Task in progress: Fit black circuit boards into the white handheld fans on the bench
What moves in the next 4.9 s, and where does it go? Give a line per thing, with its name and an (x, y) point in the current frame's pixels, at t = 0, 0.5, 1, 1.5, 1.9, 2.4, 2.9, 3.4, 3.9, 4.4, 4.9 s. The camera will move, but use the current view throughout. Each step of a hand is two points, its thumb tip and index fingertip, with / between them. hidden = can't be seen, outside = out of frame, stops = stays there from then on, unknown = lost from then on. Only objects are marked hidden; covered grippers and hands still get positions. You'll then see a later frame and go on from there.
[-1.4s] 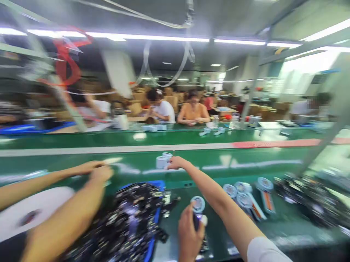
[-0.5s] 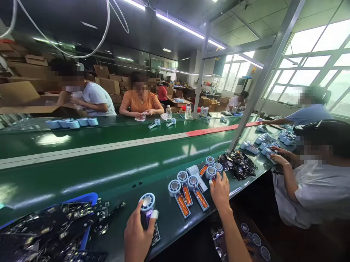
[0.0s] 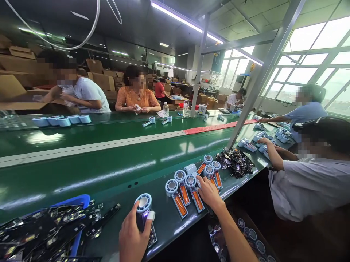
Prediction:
pale blue handheld fan with orange battery: (176, 195) (176, 195) (174, 196) (176, 198) (174, 200) (176, 200) (174, 199) (171, 201) (171, 212) stops
narrow black circuit board: hidden hidden (109, 213) (110, 199) (165, 222) (170, 215) (170, 212) (159, 218) (159, 223) (160, 224) (157, 223)
left hand: (148, 214)/(138, 201) (146, 215)/(142, 200) (101, 227)/(108, 217) (108, 206)/(114, 204) (166, 228)/(167, 226) (175, 211)/(174, 204) (175, 208)/(178, 205) (166, 212)/(169, 210) (167, 217)/(168, 215) (167, 213)/(165, 225) (167, 214)/(166, 222)
right hand: (202, 188)/(197, 178) (200, 189)/(195, 184) (179, 201)/(175, 202) (188, 200)/(183, 198) (183, 205)/(176, 205) (186, 204)/(179, 198) (182, 200)/(176, 195) (175, 207)/(169, 208) (169, 217)/(167, 212) (171, 216)/(163, 219) (172, 216)/(164, 218)

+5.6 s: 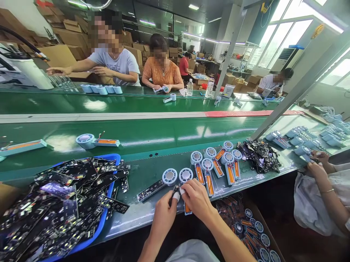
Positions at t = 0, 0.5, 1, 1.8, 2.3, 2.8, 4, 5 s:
narrow black circuit board: (173, 196) (177, 189) (178, 193) (170, 197) (173, 196) (174, 197) stops
left hand: (178, 194)/(179, 200) (175, 195)/(181, 194) (176, 197)/(181, 199) (173, 198)/(173, 186) (173, 201)/(179, 194) (174, 200)/(181, 195) (174, 199)/(178, 189) (174, 200)/(179, 186)
right hand: (184, 188)/(180, 190) (184, 187)/(179, 189) (184, 191)/(180, 191) (194, 193)/(187, 193) (194, 186)/(188, 186) (186, 193)/(180, 195) (184, 189)/(180, 192) (187, 191)/(183, 191)

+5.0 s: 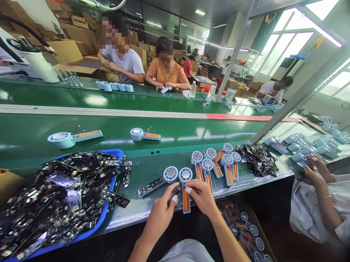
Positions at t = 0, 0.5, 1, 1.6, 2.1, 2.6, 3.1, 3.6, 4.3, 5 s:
narrow black circuit board: (175, 194) (175, 192) (178, 188) (178, 189) (179, 192) (184, 191) (185, 206) (186, 198) (183, 190) (186, 188)
left hand: (173, 198)/(179, 184) (172, 196)/(177, 183) (176, 198)/(180, 188) (173, 194)/(182, 189) (183, 195)/(182, 190) (182, 195)/(180, 192) (178, 188)/(176, 185) (180, 194)/(180, 185) (182, 190)/(178, 180) (152, 184)/(157, 180)
right hand: (187, 189)/(183, 189) (184, 188)/(180, 189) (186, 188)/(180, 189) (182, 187)/(177, 188) (183, 190)/(182, 191) (187, 198)/(187, 188) (183, 209)/(188, 209) (186, 192)/(189, 205) (186, 202)/(184, 182) (187, 200)/(186, 179)

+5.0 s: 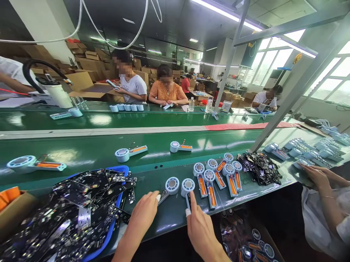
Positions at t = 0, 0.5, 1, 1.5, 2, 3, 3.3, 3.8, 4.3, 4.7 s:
pale blue handheld fan with black circuit board: (168, 190) (161, 180) (191, 132) (208, 139) stops
pale blue handheld fan with orange battery: (189, 194) (172, 171) (192, 128) (212, 138) stops
pale blue handheld fan with orange battery: (179, 147) (179, 147) (179, 147) (177, 137) (138, 146) (183, 187) (181, 182) stops
pale blue handheld fan with orange battery: (129, 153) (129, 153) (129, 153) (129, 153) (119, 152) (170, 198) (168, 196) (167, 192) (173, 191) (171, 189)
narrow black circuit board: hidden hidden hidden hidden hidden (97, 166) (114, 171) (169, 197) (165, 200) (156, 214)
left hand: (156, 199)/(161, 195) (168, 187)/(168, 192) (166, 186)/(167, 189) (165, 187)/(167, 189) (161, 184)/(166, 187) (97, 158)/(96, 161) (113, 166)/(110, 164) (173, 195)/(175, 189) (171, 195)/(174, 195) (166, 207)/(168, 206)
right hand: (191, 215)/(189, 192) (176, 190)/(177, 176) (195, 141)/(198, 136) (183, 151)/(183, 148) (142, 155)/(145, 152) (187, 199)/(181, 195) (176, 192)/(170, 195) (182, 194)/(175, 191) (183, 197)/(176, 190) (168, 211)/(163, 203)

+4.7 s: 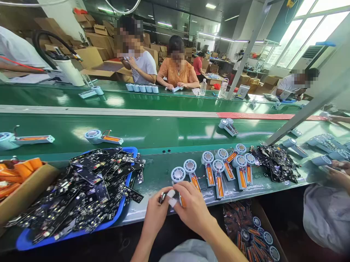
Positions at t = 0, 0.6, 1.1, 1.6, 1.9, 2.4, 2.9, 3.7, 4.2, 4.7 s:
narrow black circuit board: (164, 197) (163, 197) (160, 195) (166, 197) (166, 198) (173, 189) (168, 194) (165, 195) (169, 192) (167, 192)
left hand: (173, 192)/(176, 191) (173, 194)/(172, 192) (169, 188)/(169, 187) (172, 194)/(175, 196) (170, 194)/(173, 192) (169, 197)/(174, 189) (168, 196)/(174, 193) stops
right hand: (175, 197)/(170, 189) (181, 193)/(171, 192) (179, 192)/(171, 192) (181, 190)/(173, 191) (179, 190)/(173, 191) (180, 187)/(175, 188) (178, 189)/(174, 191) stops

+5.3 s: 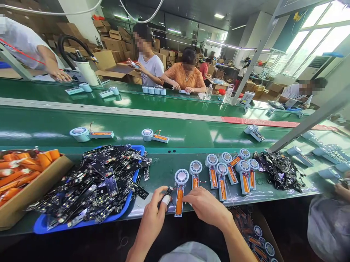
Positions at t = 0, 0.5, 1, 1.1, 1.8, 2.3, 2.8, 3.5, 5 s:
narrow black circuit board: (167, 194) (168, 195) (166, 200) (166, 199) (167, 202) (161, 202) (165, 201) (165, 203) (162, 209)
left hand: (166, 198)/(169, 190) (165, 200)/(168, 187) (170, 199)/(173, 199) (171, 198)/(174, 201) (167, 205)/(172, 194) (166, 200)/(172, 195) (163, 205)/(168, 191) (161, 208)/(168, 192) (165, 205)/(173, 197)
right hand: (194, 200)/(181, 205) (179, 189)/(174, 187) (177, 196)/(170, 197) (177, 197)/(169, 198) (177, 193)/(176, 198) (174, 193)/(170, 195) (186, 207)/(176, 206) (177, 199)/(174, 201) (176, 195)/(172, 196)

